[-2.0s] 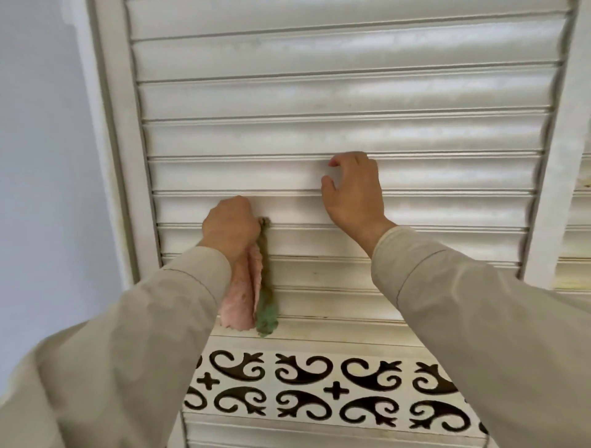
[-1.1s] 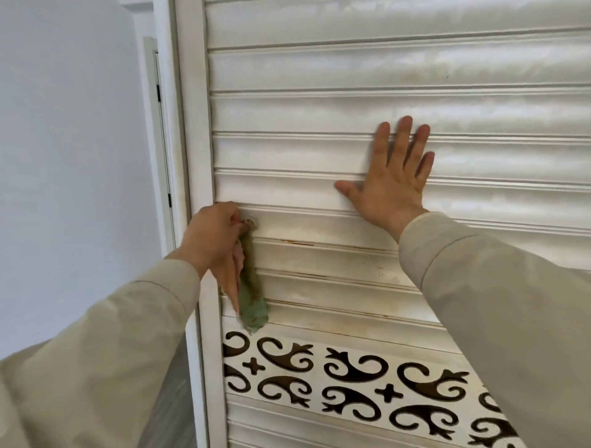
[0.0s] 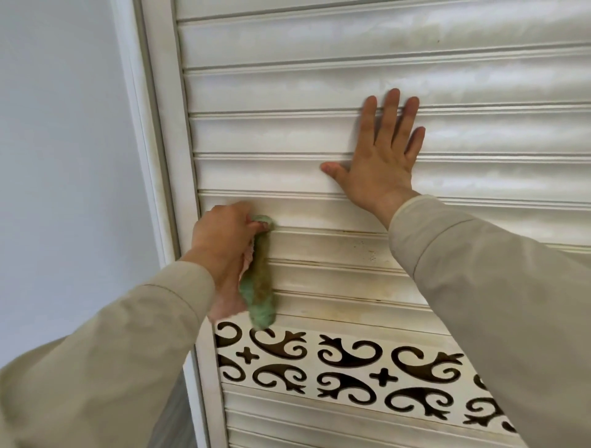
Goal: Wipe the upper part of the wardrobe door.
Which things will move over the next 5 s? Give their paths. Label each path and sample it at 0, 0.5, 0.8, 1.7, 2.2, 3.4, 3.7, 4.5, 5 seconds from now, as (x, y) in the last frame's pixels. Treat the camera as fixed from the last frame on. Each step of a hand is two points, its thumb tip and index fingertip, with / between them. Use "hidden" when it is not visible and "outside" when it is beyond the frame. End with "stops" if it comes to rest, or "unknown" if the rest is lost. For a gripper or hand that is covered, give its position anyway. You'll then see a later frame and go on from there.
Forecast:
green and pink rag: (251, 277) (352, 288) (306, 284) (404, 290) (415, 293) (498, 304) (519, 236) (502, 261) (427, 250)
left hand: (263, 221)/(242, 229) (372, 227)/(351, 221) (328, 225)/(302, 231) (417, 228)/(398, 234) (413, 234)/(405, 243) (509, 231)/(481, 251) (504, 193)/(508, 213) (491, 216)/(490, 219) (396, 210)/(409, 229)
right hand: (325, 161)/(375, 99) (328, 164)/(373, 99) (350, 180)/(375, 111) (481, 181)/(485, 149) outside outside outside outside outside

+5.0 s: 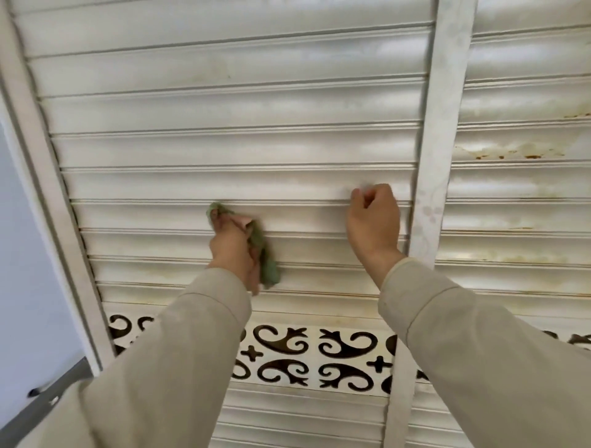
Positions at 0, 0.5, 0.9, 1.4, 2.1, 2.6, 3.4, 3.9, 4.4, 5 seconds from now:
green and pink rag: (253, 243) (173, 223) (92, 212) (144, 232) (232, 236) (201, 242) (339, 240) (387, 253) (384, 294) (399, 313)
left hand: (220, 211)/(240, 226) (154, 199)/(165, 209) (77, 210)/(90, 218) (132, 230)/(141, 234) (225, 235)/(227, 243) (198, 239)/(208, 249) (340, 247)/(354, 251) (387, 261)/(398, 270) (376, 307)/(387, 317) (387, 323)/(400, 331)
right hand: (359, 189)/(362, 199) (221, 178)/(228, 188) (200, 177)/(206, 186) (201, 180)/(206, 192) (206, 185)/(211, 192) (371, 191)/(376, 197) (419, 191)/(430, 199) (423, 198)/(428, 199) stops

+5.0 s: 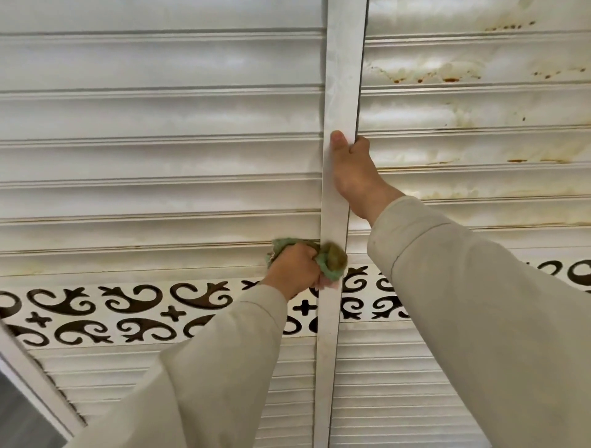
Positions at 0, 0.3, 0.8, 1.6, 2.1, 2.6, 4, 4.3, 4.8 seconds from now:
green and pink rag: (322, 259) (322, 195) (304, 250) (119, 262) (15, 270) (113, 238) (199, 237) (198, 238) (308, 233)
left hand: (311, 269)/(321, 276) (315, 210)/(325, 209) (287, 257)/(298, 265) (104, 270)/(107, 279) outside (104, 246)/(103, 244) (184, 242)/(187, 250) (192, 246)/(193, 250) (296, 238)/(303, 243)
right hand: (340, 130)/(347, 137) (337, 131)/(341, 144) (334, 154)/(357, 169) (46, 170)/(60, 183) (25, 161)/(41, 169) (29, 160)/(44, 168) (237, 137)/(244, 153) (335, 131)/(349, 148) (339, 145)/(343, 153)

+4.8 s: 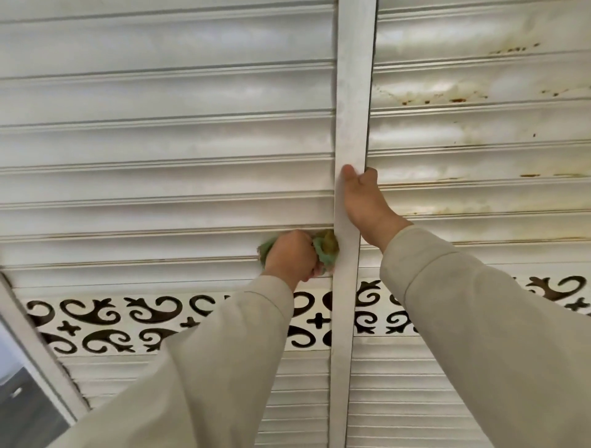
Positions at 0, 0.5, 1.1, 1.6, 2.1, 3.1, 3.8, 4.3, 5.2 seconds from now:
green and pink rag: (319, 248) (331, 246) (326, 252) (219, 251) (270, 255) (72, 260) (61, 262) (37, 294) (106, 281)
left hand: (308, 253)/(315, 257) (319, 236)/(325, 240) (321, 241)/(323, 242) (212, 249)/(222, 236) (269, 241)/(264, 236) (57, 253)/(66, 242) (49, 254)/(48, 246) (23, 281)/(32, 281) (99, 270)/(95, 269)
right hand: (348, 164)/(353, 171) (347, 166)/(351, 172) (347, 166)/(353, 173) (347, 166)/(353, 172) (347, 167)/(351, 176) (112, 176)/(125, 150) (93, 190)/(121, 146) stops

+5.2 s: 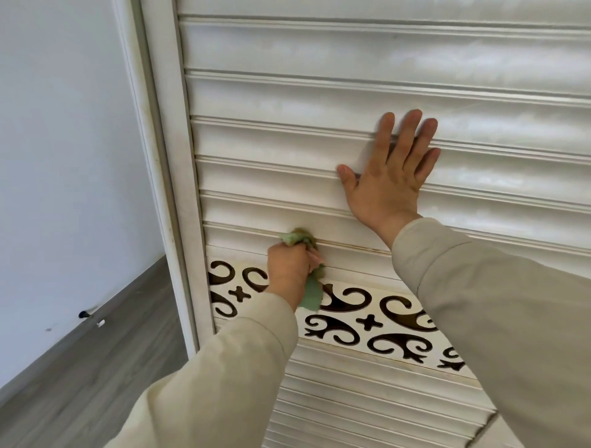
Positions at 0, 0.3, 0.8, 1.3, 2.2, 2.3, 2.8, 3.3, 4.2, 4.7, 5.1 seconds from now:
green and pink rag: (311, 263) (261, 258) (340, 276) (408, 288) (522, 312) (524, 315) (486, 308) outside outside outside (523, 285)
left hand: (301, 249)/(305, 248) (257, 242)/(259, 241) (329, 261)/(334, 256) (400, 272)/(399, 270) (500, 281)/(488, 280) (506, 290)/(503, 289) (479, 295)/(477, 285) (587, 312)/(575, 301) outside outside (516, 267)/(520, 266)
right hand: (343, 164)/(392, 117) (346, 165)/(392, 117) (358, 187)/(387, 122) (384, 200)/(384, 135) (530, 203)/(547, 136) (553, 204)/(566, 141) outside outside outside stops

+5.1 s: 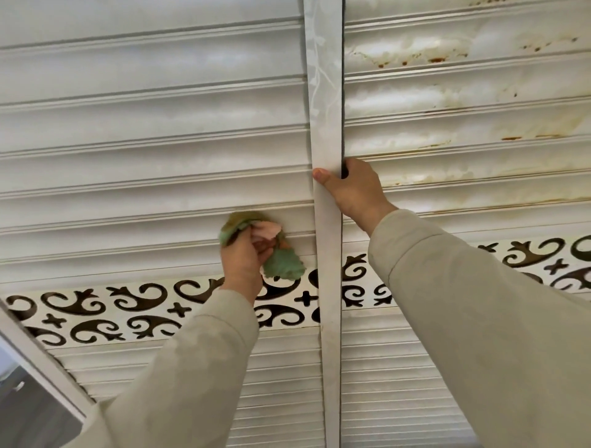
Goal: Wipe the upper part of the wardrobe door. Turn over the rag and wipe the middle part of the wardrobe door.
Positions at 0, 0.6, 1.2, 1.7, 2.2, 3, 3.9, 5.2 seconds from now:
green and pink rag: (263, 241) (249, 272) (133, 274) (187, 226) (393, 212) (480, 133) (499, 64) outside
left hand: (252, 228)/(259, 226) (246, 274)/(249, 267) (119, 261)/(125, 264) (169, 188)/(176, 196) (375, 124)/(376, 129) (466, 20)/(437, 19) outside outside
right hand: (315, 167)/(325, 170) (291, 192)/(294, 205) (173, 220)/(181, 245) (182, 194)/(184, 209) (425, 98)/(396, 153) (496, 14)/(479, 36) outside outside

